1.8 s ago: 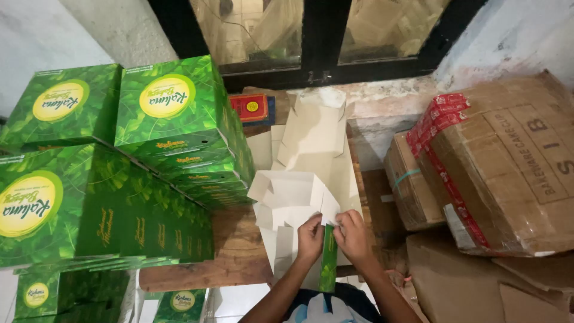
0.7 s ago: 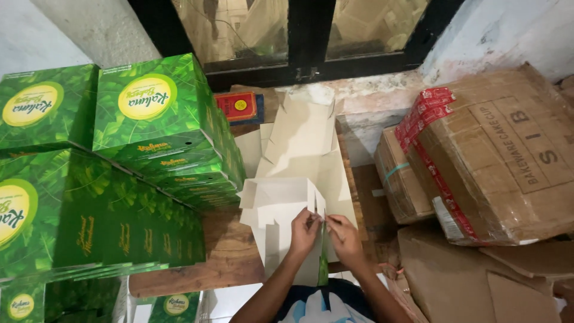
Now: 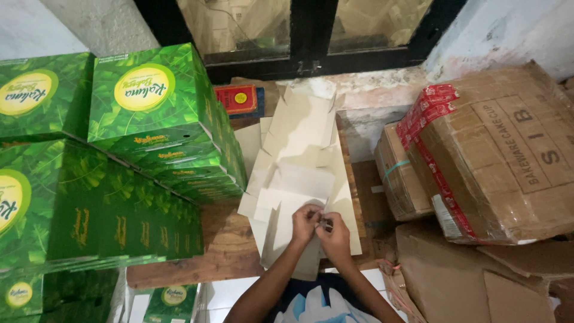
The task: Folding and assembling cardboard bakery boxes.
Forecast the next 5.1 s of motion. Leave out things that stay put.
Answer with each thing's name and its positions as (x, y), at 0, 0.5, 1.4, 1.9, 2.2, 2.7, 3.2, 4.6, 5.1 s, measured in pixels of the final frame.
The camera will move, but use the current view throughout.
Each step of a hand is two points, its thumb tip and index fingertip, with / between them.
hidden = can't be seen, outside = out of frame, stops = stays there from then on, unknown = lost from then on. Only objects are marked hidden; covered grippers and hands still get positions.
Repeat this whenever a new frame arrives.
green and white bakery box: (296, 214) (308, 207) (307, 204) (315, 201) (322, 204) (319, 200) (316, 203) (307, 205) (306, 206)
left hand: (319, 213)/(321, 210) (287, 214)/(291, 213) (271, 198)/(255, 181) (276, 185)/(272, 182) (282, 190)/(276, 197) (281, 190)/(279, 194) (280, 193)/(280, 190) (288, 195)/(287, 189) (288, 197)/(287, 190)
right hand: (319, 224)/(325, 216) (333, 203)/(339, 199) (305, 226)/(308, 214) (314, 230)/(313, 216) (298, 213)/(299, 200) (291, 217)/(293, 213) (304, 202)/(303, 207) (298, 196)/(300, 197) (299, 196)/(301, 196)

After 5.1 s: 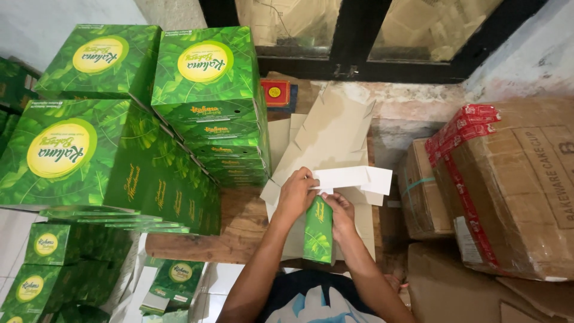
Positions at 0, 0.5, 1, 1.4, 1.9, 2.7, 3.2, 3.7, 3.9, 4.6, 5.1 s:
green and white bakery box: (332, 205) (334, 202) (333, 202) (333, 204) (336, 203) (339, 208) (338, 208) (341, 211) (343, 210) (338, 212) (336, 213)
left hand: (316, 193)/(317, 186) (315, 190)/(316, 183) (313, 186)/(315, 180) (313, 188)/(314, 183) (314, 197)/(318, 182) (315, 204)/(309, 184) (315, 199)/(312, 179) (323, 201)/(322, 180) (336, 193)/(331, 169) (333, 185)/(335, 176) (333, 184)/(328, 178)
right hand: (324, 195)/(327, 196) (325, 193)/(326, 194) (324, 192)/(324, 192) (325, 191)/(325, 191) (329, 192)/(328, 190) (320, 205)/(319, 197) (320, 205)/(319, 200) (323, 204)/(322, 197) (323, 206)/(320, 190) (356, 175)/(360, 175) (339, 188)/(341, 188)

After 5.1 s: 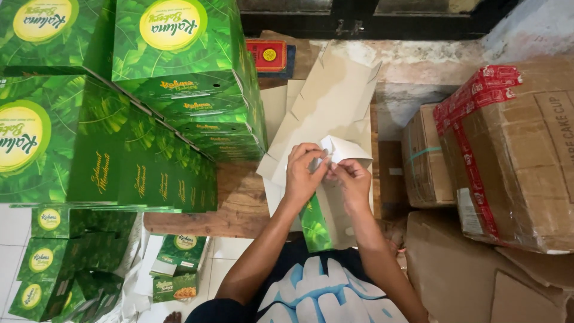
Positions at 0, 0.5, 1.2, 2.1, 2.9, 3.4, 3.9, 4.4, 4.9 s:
green and white bakery box: (330, 192) (331, 193) (329, 190) (337, 186) (321, 186) (314, 183) (308, 182) (313, 176) (317, 179)
left hand: (326, 161)/(322, 155) (326, 165)/(322, 158) (326, 168)/(322, 161) (325, 173)/(321, 158) (296, 157)/(292, 154) (291, 162)/(281, 149) (339, 173)/(335, 170) (316, 159)/(311, 168) (327, 166)/(324, 165)
right hand: (334, 164)/(336, 164) (334, 166)/(335, 165) (331, 166)/(332, 166) (332, 168)/(330, 163) (317, 186)/(313, 177) (330, 187)/(353, 155) (337, 181)/(351, 157) (354, 170)/(351, 156) (342, 167)/(344, 159)

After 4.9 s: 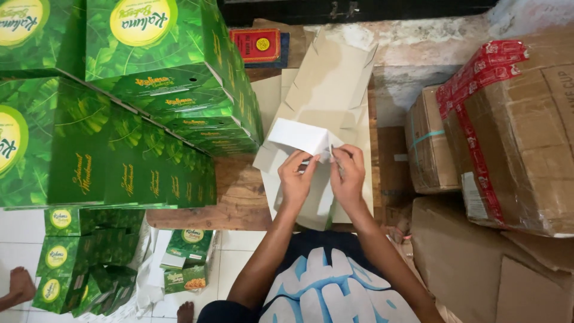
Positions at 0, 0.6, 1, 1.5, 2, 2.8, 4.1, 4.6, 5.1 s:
green and white bakery box: (307, 170) (305, 171) (304, 173) (304, 176) (296, 175) (292, 172) (293, 167) (298, 171) (304, 173)
left hand: (317, 158)/(314, 156) (318, 161)/(317, 159) (320, 163)/(318, 159) (312, 165)/(314, 161) (308, 163)/(310, 162) (308, 160)/(310, 156) (314, 167)/(317, 162) (315, 169)/(316, 162) (278, 186)/(271, 173)
right hand: (333, 158)/(334, 150) (328, 162)/(332, 156) (328, 161)/(330, 156) (324, 165)/(329, 155) (323, 163)/(324, 158) (318, 164)/(320, 158) (317, 170)/(322, 166) (331, 162)/(336, 155) (329, 176)/(338, 165)

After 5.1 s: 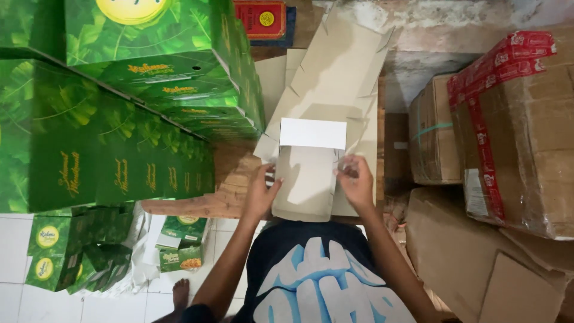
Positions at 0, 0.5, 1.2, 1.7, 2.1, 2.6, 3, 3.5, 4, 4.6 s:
green and white bakery box: (309, 167) (311, 166) (319, 173) (321, 145) (318, 148) (317, 150) (318, 152) (323, 154) (303, 170) (250, 203)
left hand: (281, 180)/(273, 165) (272, 183)/(279, 175) (284, 207)/(279, 173) (289, 147)/(282, 141) (289, 144)/(286, 147) (291, 149)/(285, 142) (296, 150)/(287, 147) (297, 154)/(291, 147) (280, 176)/(272, 164) (226, 220)/(214, 202)
right hand: (335, 172)/(345, 160) (352, 182)/(341, 173) (369, 178)/(364, 169) (357, 144)/(348, 143) (336, 151)/(349, 137) (337, 154)/(355, 136) (340, 152)/(347, 137) (350, 153)/(349, 142) (329, 168)/(331, 153) (276, 198)/(276, 182)

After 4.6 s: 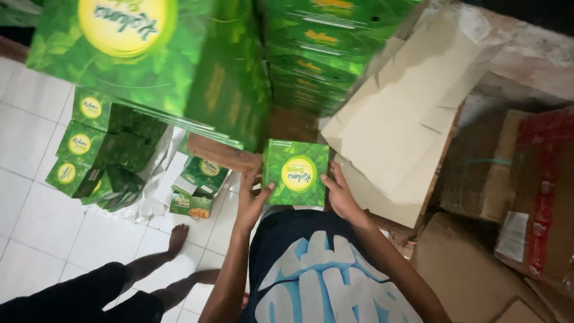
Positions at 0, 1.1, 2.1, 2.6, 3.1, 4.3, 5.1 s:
green and white bakery box: (297, 173) (277, 151) (290, 135) stops
flat cardboard box blank: (408, 103) (408, 103) (408, 103) (412, 120) (399, 117) (392, 123) (394, 122)
left hand: (273, 184)/(262, 163) (262, 168)/(251, 160) (266, 166)/(262, 173) (349, 139)/(331, 121) (333, 145)/(327, 148) (334, 181)/(329, 164) (340, 178)/(335, 175)
right hand: (322, 175)/(323, 160) (303, 157)/(310, 145) (325, 160)/(322, 160) (403, 170)/(420, 175) (408, 166)/(416, 167) (405, 196)/(419, 189) (405, 194)/(412, 189)

